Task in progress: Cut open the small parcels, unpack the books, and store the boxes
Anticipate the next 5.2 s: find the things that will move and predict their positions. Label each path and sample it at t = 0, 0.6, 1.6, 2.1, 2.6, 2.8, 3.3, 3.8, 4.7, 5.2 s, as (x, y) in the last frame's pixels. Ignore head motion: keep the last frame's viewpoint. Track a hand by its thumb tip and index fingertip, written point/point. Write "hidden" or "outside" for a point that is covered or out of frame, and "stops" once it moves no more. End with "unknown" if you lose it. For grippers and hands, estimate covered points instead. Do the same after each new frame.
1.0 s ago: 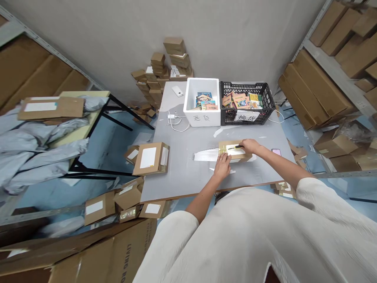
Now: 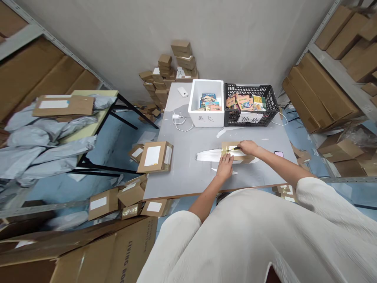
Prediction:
yellow and black utility knife: (237, 148) (250, 148) (267, 153) (264, 151) (257, 152) (261, 156) (266, 159) (260, 158) (262, 151) (244, 145)
left hand: (230, 167)/(234, 155) (229, 167)/(234, 156) (245, 160)/(246, 151) (243, 160)/(244, 151) (242, 162)/(244, 154) (242, 163)/(244, 154) (244, 158)/(245, 148) (242, 153)/(245, 143) (243, 154)/(244, 146) (235, 162)/(233, 155)
right hand: (240, 149)/(239, 150) (254, 149)/(252, 150) (270, 156)/(267, 156) (267, 154)/(264, 153) (259, 153)/(259, 155) (259, 157)/(262, 160) (264, 159)/(266, 163) (263, 161)/(259, 156) (264, 155)/(263, 150) (245, 150)/(244, 148)

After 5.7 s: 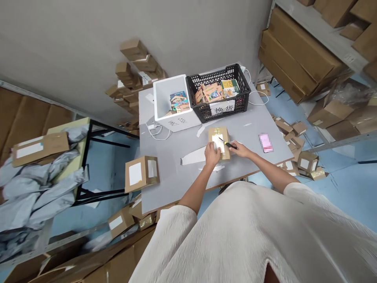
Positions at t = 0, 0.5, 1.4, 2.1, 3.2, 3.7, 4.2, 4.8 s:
yellow and black utility knife: (229, 145) (235, 140) (244, 141) (246, 146) (244, 146) (244, 145) (244, 143) (243, 142)
left hand: (218, 148)/(215, 141) (225, 156)/(227, 140) (226, 156)/(228, 146) (226, 156)/(228, 147) (225, 146)/(225, 135) (224, 146)/(224, 136) (224, 147)/(225, 137) (224, 147)/(223, 139)
right hand: (229, 148)/(230, 146) (235, 144)/(236, 142) (245, 144)/(247, 145) (245, 148)/(248, 150) (247, 149)/(243, 145) (245, 148)/(242, 143) (246, 146)/(244, 141) (245, 144)/(244, 138)

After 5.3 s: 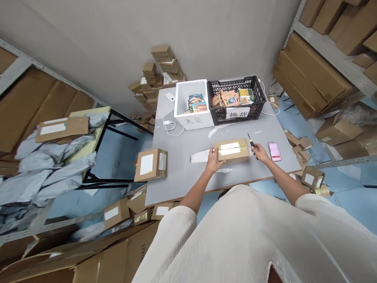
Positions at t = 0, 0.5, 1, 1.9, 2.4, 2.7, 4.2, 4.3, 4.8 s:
yellow and black utility knife: (252, 142) (250, 142) (247, 143) (234, 144) (229, 145) (228, 146) (264, 145) (262, 146) (259, 144)
left hand: (225, 161)/(218, 148) (222, 150)/(215, 144) (224, 156)/(215, 147) (222, 154)/(224, 151) (222, 155)/(225, 150) (222, 155)/(224, 150) (232, 153)/(234, 145) (241, 154)/(241, 144) (241, 153)/(242, 144)
right hand: (251, 146)/(252, 146) (249, 145)/(250, 145) (247, 148)/(248, 147) (237, 145)/(235, 146) (229, 146)/(230, 147) (229, 145)/(230, 148) (266, 145)/(268, 150) (263, 145)/(265, 150) (261, 147)/(261, 148)

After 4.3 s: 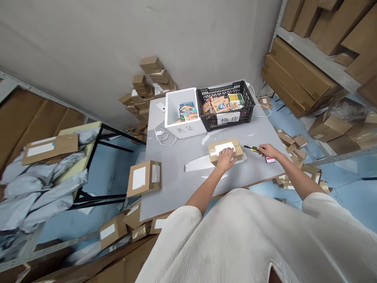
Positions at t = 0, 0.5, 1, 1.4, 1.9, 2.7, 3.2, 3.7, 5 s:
yellow and black utility knife: (254, 149) (252, 148) (247, 149) (245, 149) (248, 154) (249, 155) (246, 153) (253, 147) (235, 151)
left hand: (234, 159)/(234, 149) (235, 157)/(235, 148) (232, 163)/(233, 153) (232, 163)/(234, 153) (232, 162)/(234, 152) (229, 152)/(233, 144) (230, 155)/(232, 144) (229, 155)/(232, 147) (223, 155)/(219, 148)
right hand: (256, 148)/(258, 153) (254, 150)/(254, 152) (251, 150)/(249, 151) (247, 150)/(245, 150) (250, 156)/(253, 159) (249, 157)/(247, 154) (247, 155)/(245, 151) (253, 151)/(253, 146) (235, 156)/(236, 155)

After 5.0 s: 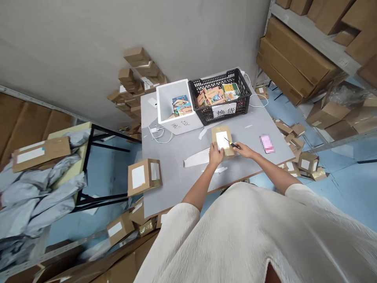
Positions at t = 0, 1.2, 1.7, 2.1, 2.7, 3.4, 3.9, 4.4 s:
small taped cardboard parcel: (223, 141) (217, 150) stops
yellow and black utility knife: (233, 144) (238, 145) (238, 143) (237, 145) (241, 148) (243, 147) (241, 149) (248, 141)
left hand: (221, 148)/(217, 141) (225, 158)/(227, 147) (225, 159)/(227, 149) (225, 160)/(226, 149) (225, 159)/(226, 149) (221, 148)/(223, 139) (223, 148)/(224, 138) (223, 150)/(223, 141)
right hand: (233, 148)/(234, 148) (236, 146)/(240, 150) (241, 144)/(241, 144) (240, 146)/(242, 148) (241, 149)/(244, 151) (245, 148)/(241, 146) (245, 152)/(241, 147) (250, 146)/(248, 139)

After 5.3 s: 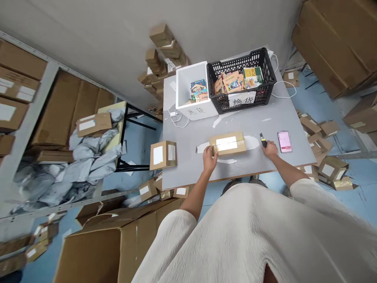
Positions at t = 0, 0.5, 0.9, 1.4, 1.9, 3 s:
yellow and black utility knife: (263, 141) (264, 149) stops
left hand: (216, 152)/(213, 145) (217, 150)/(212, 140) (218, 152)/(214, 142) (218, 154)/(221, 151) (219, 159)/(223, 148) (221, 159)/(217, 135)
right hand: (263, 147)/(266, 143) (246, 141)/(246, 134) (238, 132)/(237, 127) (236, 137)/(236, 128) (241, 137)/(238, 123) (230, 146)/(226, 147)

